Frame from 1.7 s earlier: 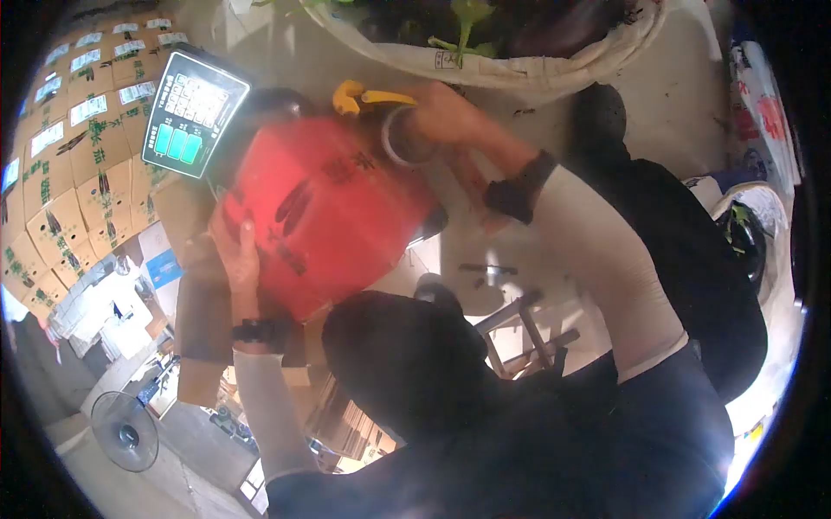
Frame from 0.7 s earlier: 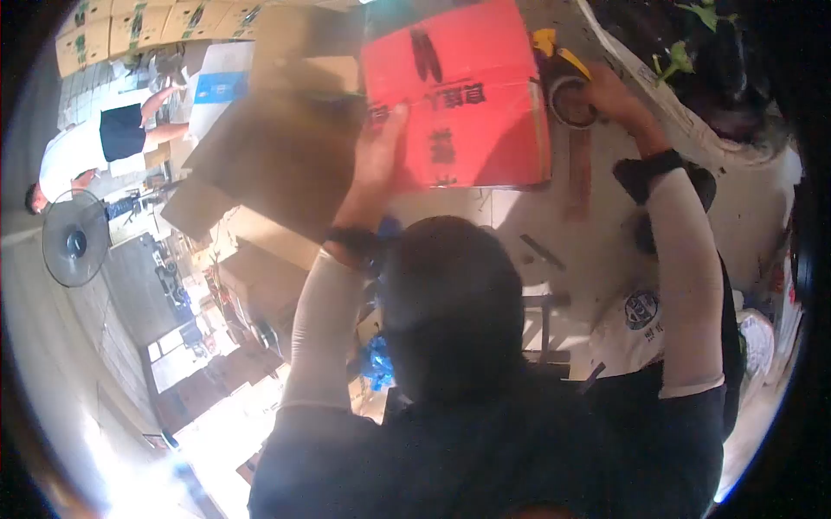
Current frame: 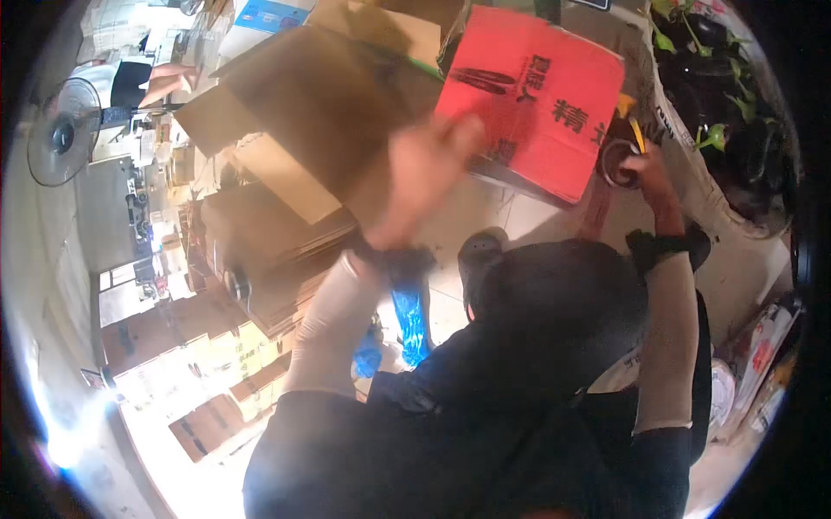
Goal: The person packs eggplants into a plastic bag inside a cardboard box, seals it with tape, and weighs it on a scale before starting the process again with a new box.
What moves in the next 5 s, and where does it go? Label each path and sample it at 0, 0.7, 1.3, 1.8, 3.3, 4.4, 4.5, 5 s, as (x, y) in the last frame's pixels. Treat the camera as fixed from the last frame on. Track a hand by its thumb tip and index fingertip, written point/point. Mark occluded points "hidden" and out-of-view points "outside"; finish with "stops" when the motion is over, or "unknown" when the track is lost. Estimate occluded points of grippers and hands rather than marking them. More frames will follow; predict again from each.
red printed cardboard box: (530, 104) (516, 92) (500, 80) (484, 87) (496, 95) (529, 91) (530, 91) (525, 100)
tape roll with yellow dispenser: (623, 148) (593, 218) (607, 150) (613, 114) (540, 213) hidden hidden (593, 268)
left hand: (488, 144)/(462, 118) (484, 78)/(485, 78) (429, 119)/(425, 118) (445, 93)/(432, 90) (469, 105)/(454, 100) (458, 125)/(454, 103) (431, 120)/(447, 109) (453, 114)/(483, 104)
right hand: (625, 162)/(623, 154) (578, 234)/(600, 197) (598, 149)/(600, 142) (608, 116)/(608, 112) (533, 202)/(525, 184) (542, 136)/(528, 125) (572, 135)/(558, 130) (600, 119)/(600, 118)

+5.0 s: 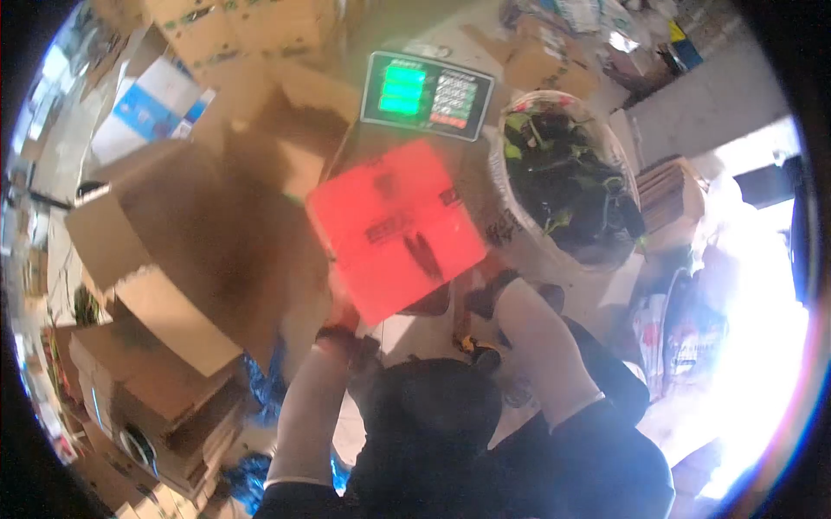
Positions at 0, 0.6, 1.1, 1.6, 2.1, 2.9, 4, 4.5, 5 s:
red printed cardboard box: (396, 231) (433, 306) (517, 279) (529, 316) (548, 277) (564, 265) (622, 80) stops
large plain open cardboard box: (175, 253) (175, 253) (175, 253) (175, 253) (175, 253) (175, 253) (175, 253) (166, 267) (171, 252)
left hand: (334, 253)/(359, 240) (375, 301)/(399, 296) (455, 260)/(474, 261) (479, 290)/(490, 294) (492, 287)/(499, 288) (523, 272)/(526, 276) (442, 274)/(435, 259) (193, 323)/(159, 307) (161, 306)/(131, 295)
right hand: (461, 234)/(458, 232) (463, 330)/(456, 324) (537, 291)/(522, 284) (553, 319)/(535, 315) (570, 294)/(551, 290) (576, 281)/(556, 279) (580, 338)/(575, 318) (519, 390)/(513, 374) (498, 364)/(493, 349)

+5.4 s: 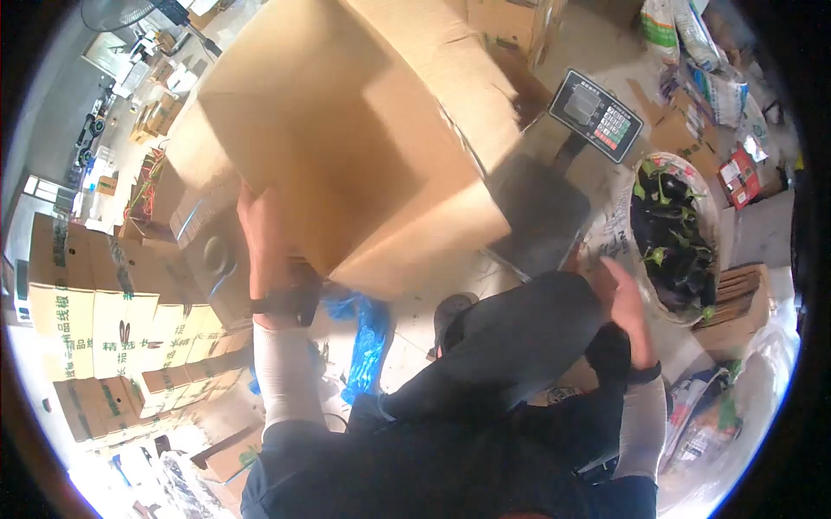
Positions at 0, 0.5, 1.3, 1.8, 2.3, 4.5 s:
large plain open cardboard box: (364, 143) (541, 148) (550, 205) (548, 225) stops
small green and brown cardboard box: (485, 95) (485, 95) (485, 95) (485, 95) (486, 93) (339, 155)
left hand: (278, 184)/(276, 165) (452, 54)/(454, 37) (557, 125)/(553, 115) (458, 169)/(474, 174) (487, 138)/(511, 113) (337, 197)/(337, 197)
right hand: (598, 285)/(599, 261) (720, 290)/(761, 259) (596, 301)/(598, 292) (629, 387)/(631, 377) (596, 343)/(596, 336) (590, 319)/(586, 313)

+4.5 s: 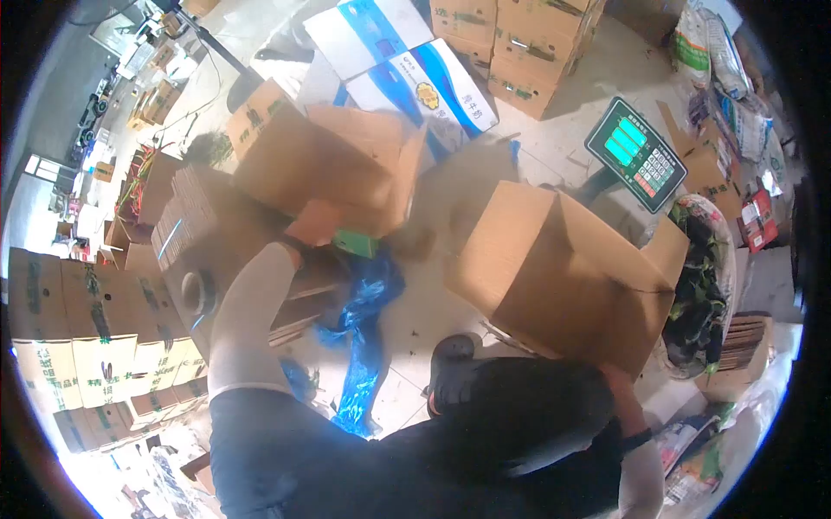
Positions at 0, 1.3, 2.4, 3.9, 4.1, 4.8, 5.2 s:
large plain open cardboard box: (571, 279) (550, 253) (553, 269) (560, 282) stops
blue plastic bag: hidden hidden (369, 307) (378, 358) (458, 361) (679, 287) (661, 326)
left hand: (331, 227)/(331, 226) (461, 197)/(466, 168) (361, 334)/(358, 333) (376, 308)/(382, 320) (445, 298)/(460, 327) (469, 245)/(469, 233) (546, 277)/(567, 251)
right hand: (596, 380)/(594, 373) (582, 368)/(579, 358) (613, 350)/(613, 333) (535, 402)/(538, 345) (492, 378)/(478, 315) (776, 330)/(779, 303) (725, 316)/(717, 295)

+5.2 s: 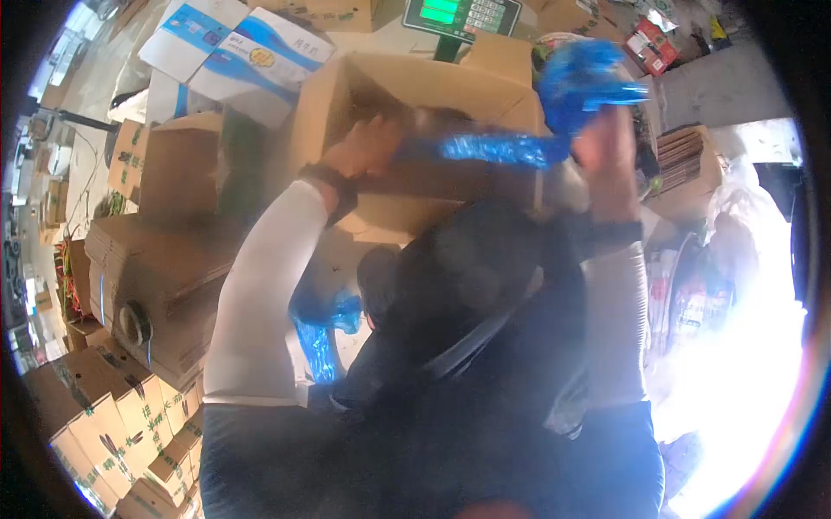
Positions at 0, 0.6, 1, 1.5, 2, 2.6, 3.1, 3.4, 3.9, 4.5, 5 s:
blue plastic bag: (539, 130) (435, 123) (434, 106) (415, 132) (430, 112) (432, 82) (422, 128) (430, 151) (418, 178) (424, 157) (422, 131)
left hand: (401, 146)/(411, 113) (436, 113)/(441, 117) (364, 100)/(378, 93) (296, 88)/(315, 80) (274, 81)/(289, 77) (296, 93)/(295, 85) (263, 177)/(264, 155) (278, 184)/(284, 172) (281, 210)/(283, 206) (270, 200)/(265, 194) (342, 56)/(340, 37)
right hand: (602, 81)/(577, 65) (461, 120)/(455, 93) (524, 95)/(512, 85) (532, 138)/(514, 133) (614, 93)/(600, 88) (562, 114)/(565, 105) (575, 181)/(572, 169) (570, 204)/(569, 202) (540, 225)/(537, 222) (568, 214)/(567, 211) (497, 129)/(496, 111)

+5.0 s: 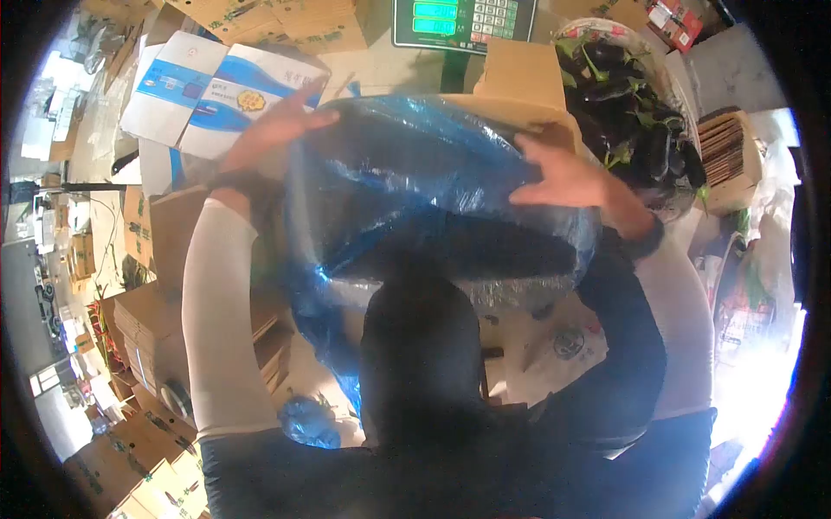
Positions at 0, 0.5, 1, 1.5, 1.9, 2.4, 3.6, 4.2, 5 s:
blue plastic bag: (435, 197) (454, 170) (448, 207) (443, 205) (481, 183) (478, 185) (458, 199) (496, 179) (472, 195)
left hand: (323, 109)/(317, 80) (340, 59)/(332, 60) (325, 169)/(323, 161) (289, 146)/(289, 136) (384, 87)/(411, 51) (354, 99)/(380, 65) (466, 170)/(477, 162) (481, 98)/(497, 86) (407, 173)/(407, 170)
right hand: (528, 188)/(525, 157) (556, 57)/(561, 58) (541, 139)/(542, 139) (557, 151)/(549, 146) (584, 129)/(572, 135) (605, 141)/(599, 128) (520, 192)/(502, 157) (592, 110)/(585, 96) (508, 220)/(505, 218)

